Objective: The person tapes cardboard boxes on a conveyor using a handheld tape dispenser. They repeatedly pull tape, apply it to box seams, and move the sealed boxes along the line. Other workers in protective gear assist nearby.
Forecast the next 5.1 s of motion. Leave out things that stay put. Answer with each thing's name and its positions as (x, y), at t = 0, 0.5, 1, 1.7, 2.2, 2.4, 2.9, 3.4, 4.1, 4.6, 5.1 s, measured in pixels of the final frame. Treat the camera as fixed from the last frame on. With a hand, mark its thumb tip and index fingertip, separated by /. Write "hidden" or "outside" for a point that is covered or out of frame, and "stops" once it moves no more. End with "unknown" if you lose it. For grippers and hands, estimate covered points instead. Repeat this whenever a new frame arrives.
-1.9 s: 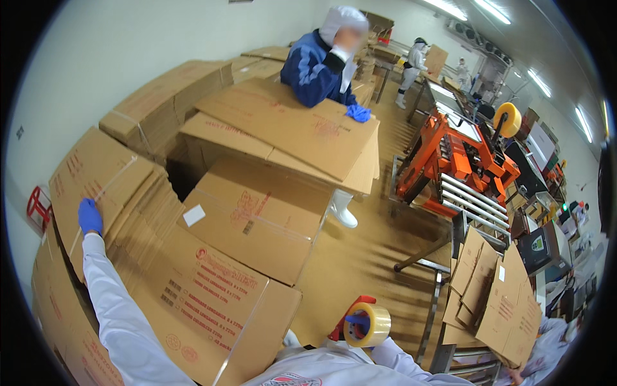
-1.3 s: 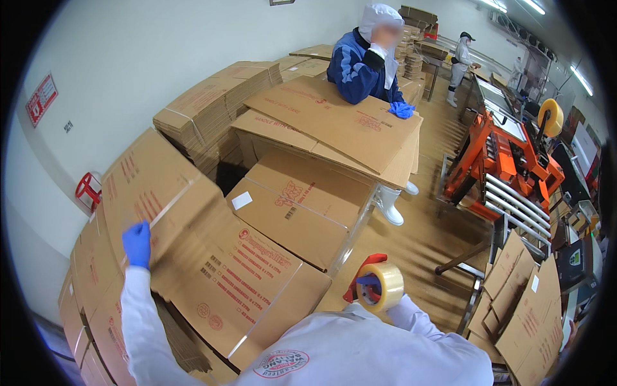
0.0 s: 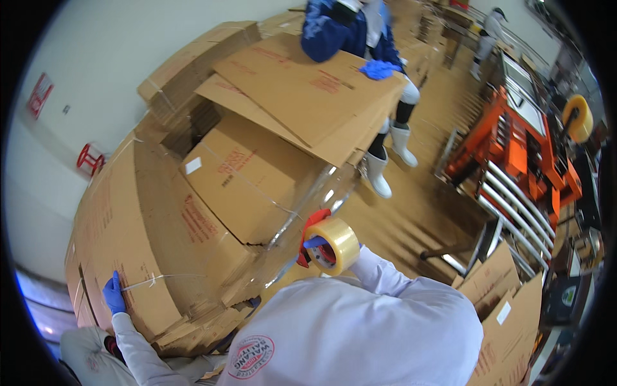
red tape dispenser with clear tape roll: (327, 243) (266, 247) (211, 196) (107, 218) (111, 212) (109, 222) (104, 232) (102, 217) (81, 225) (92, 313) outside
bundle of flattened cardboard boxes: (135, 241) (145, 264) (149, 271) (200, 317) (197, 322) (195, 323) (194, 322) (188, 312) (183, 336) outside outside
white plastic strap: (140, 284) (151, 299) (155, 313) outside outside outside outside (235, 384) outside outside outside
white plastic strap: hidden hidden hidden (103, 276) (118, 249) (116, 256) (114, 260) (107, 248) (107, 311) (116, 362) outside
left hand: (113, 275)/(118, 288) (131, 307)/(125, 316) (146, 320)/(144, 314) outside outside outside outside (222, 380)/(225, 377) outside outside outside
right hand: (329, 237)/(316, 233) (246, 244)/(248, 243) (189, 213)/(189, 218) (91, 218)/(92, 235) (114, 224)/(106, 224) (117, 231)/(107, 233) (107, 244)/(107, 242) (100, 228)/(92, 226) (79, 246)/(68, 241) (101, 327)/(91, 328) outside

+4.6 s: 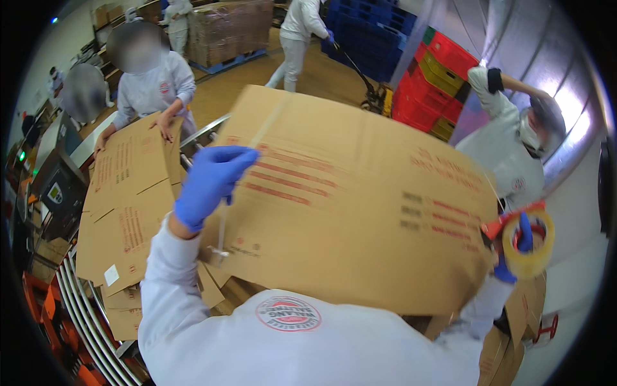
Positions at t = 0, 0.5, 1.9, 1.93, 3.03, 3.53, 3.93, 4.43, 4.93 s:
red tape dispenser with clear tape roll: (523, 239) (439, 153) (187, 94) (189, 94) (177, 98) (192, 97) (183, 128) (194, 175) (190, 187)
bundle of flattened cardboard boxes: (352, 203) (254, 196) (209, 202) (208, 202) (199, 193) (192, 192) (205, 189) stops
white plastic strap: (236, 179) (141, 205) (214, 222) (217, 221) (213, 218) (209, 217) (211, 212) (228, 196) (220, 200)
white plastic strap: (494, 188) (392, 120) (164, 112) (165, 112) (181, 105) stops
left hand: (253, 155)/(255, 162) (137, 222)/(146, 220) (222, 210)/(218, 223) (224, 210)/(220, 223) (222, 209)/(218, 217) (218, 211)/(215, 217) (224, 205)/(220, 210) (235, 188)/(231, 194) (229, 192)/(225, 198)
right hand: (511, 227)/(523, 219) (425, 143)/(431, 133) (182, 97)/(175, 95) (183, 97)/(176, 96) (173, 103)/(167, 99) (182, 96)/(175, 96) (182, 139)/(171, 130) (200, 186)/(187, 183) (204, 199)/(188, 201)

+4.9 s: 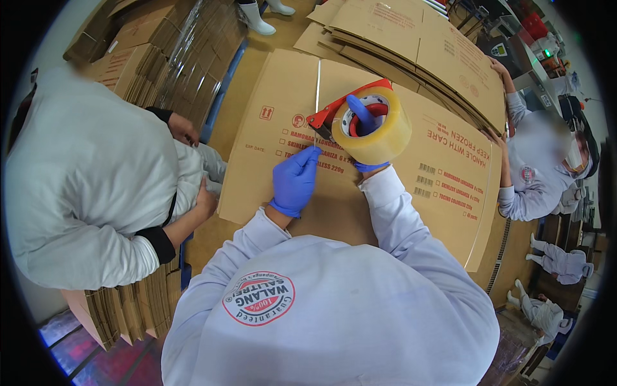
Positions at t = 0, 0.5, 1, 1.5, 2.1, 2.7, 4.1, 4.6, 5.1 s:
red tape dispenser with clear tape roll: (364, 122) (358, 123) (358, 114) (356, 116) (357, 119) (358, 116) (368, 112) (458, 145) (530, 287)
white plastic strap: (316, 140) (312, 144) (310, 138) (306, 138) (304, 139) (305, 139) (346, 162) (341, 163) (460, 294)
left hand: (315, 157)/(315, 149) (309, 162)/(312, 154) (306, 153)/(309, 145) (303, 156)/(306, 146) (300, 155)/(303, 145) (304, 154)/(308, 145) (333, 177)/(338, 168) (324, 178)/(326, 169) (454, 300)/(451, 293)
right hand: (338, 129)/(348, 104) (335, 126)/(348, 102) (337, 114)/(342, 96) (335, 119)/(340, 95) (338, 118)/(344, 98) (337, 120)/(344, 95) (346, 114)/(358, 91) (456, 130)/(448, 107) (540, 271)/(533, 265)

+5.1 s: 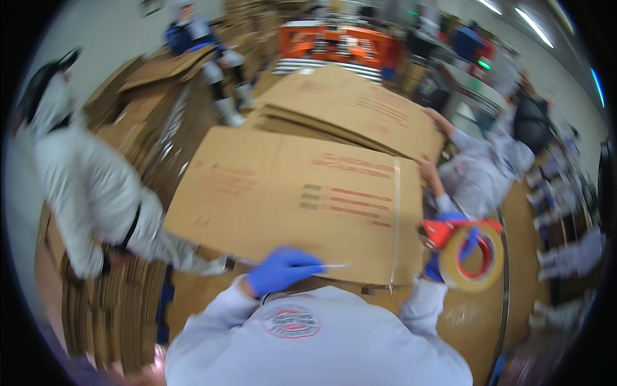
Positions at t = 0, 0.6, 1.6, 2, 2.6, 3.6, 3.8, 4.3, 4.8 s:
red tape dispenser with clear tape roll: (467, 253) (495, 272) (484, 285) (481, 290) (474, 286) (465, 271) (457, 238) (424, 200) (428, 205)
white plastic strap: (330, 266) (399, 211) (398, 204) (400, 211) (389, 203) (392, 204) (392, 206) (395, 214) (396, 213)
white plastic strap: (396, 222) (381, 214) (373, 204) (372, 205) (368, 208) (370, 209) (370, 212) (381, 218) (382, 215)
left hand: (316, 269)/(318, 266) (400, 219)/(392, 220) (399, 219)/(389, 218) (395, 222)/(387, 219) (391, 211)/(390, 218) (387, 211)/(391, 217) (388, 213)/(392, 219) (393, 224)/(397, 227) (394, 223)/(397, 230)
right hand: (470, 226)/(454, 224) (501, 255)/(486, 247) (486, 268)/(481, 262) (482, 273)/(481, 266) (469, 268)/(466, 260) (458, 258)/(461, 247) (442, 231)/(454, 219) (414, 200)/(424, 186) (412, 204)/(422, 188)

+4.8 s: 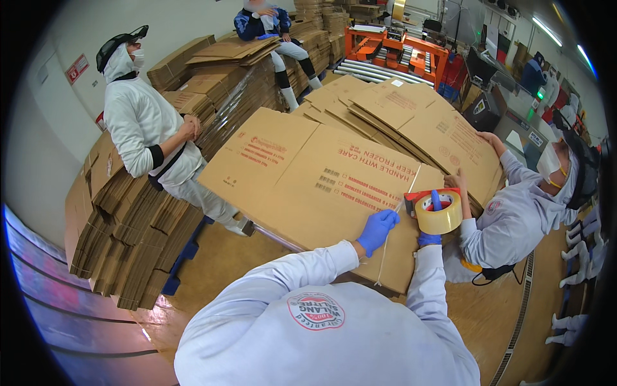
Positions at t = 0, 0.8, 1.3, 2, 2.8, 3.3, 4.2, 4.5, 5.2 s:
red tape dispenser with clear tape roll: (436, 210) (443, 210) (442, 209) (432, 197) (389, 196) (381, 214) stops
white plastic strap: (398, 206) (403, 209) (405, 210) (399, 202) (404, 254) (322, 294) (117, 331) (130, 303) (132, 313)
white plastic strap: (395, 214) (400, 216) (402, 216) (395, 211) (401, 256) (326, 294) (118, 333) (132, 306) (133, 314)
left hand: (394, 215)/(396, 223) (401, 218)/(401, 226) (401, 219)/(400, 229) (394, 212)/(392, 220) (387, 254)/(379, 261) (298, 295)/(297, 295) (93, 357)/(99, 364) (136, 343)/(138, 347) (102, 297)/(105, 294)
right hand: (422, 206)/(432, 191) (421, 207)/(437, 193) (419, 208)/(432, 192) (426, 188)/(429, 182) (394, 189)/(404, 185) (343, 256)/(353, 211) (129, 315)/(136, 315) (106, 285)/(108, 280) (124, 301)/(119, 277)

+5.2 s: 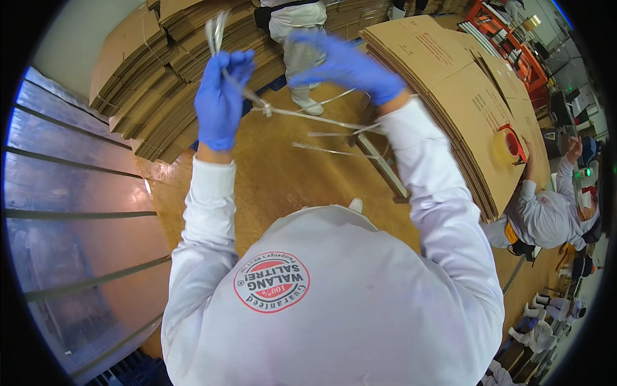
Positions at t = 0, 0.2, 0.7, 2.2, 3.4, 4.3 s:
white plastic strap: (265, 108) (240, 76) (273, 71) (364, 72) (385, 145) (445, 109)
white plastic strap: (268, 110) (245, 78) (273, 73) (364, 74) (385, 145) (445, 109)
left hand: (210, 67)/(225, 61) (154, 64)/(156, 66) (213, 144)/(219, 140) (328, 18)/(325, 10) (387, 124)/(390, 104) (439, 92)/(436, 85)
right hand: (295, 74)/(297, 40) (278, 104)/(275, 99) outside (436, 126)/(430, 124) (395, 151)/(394, 157) (443, 126)/(440, 122)

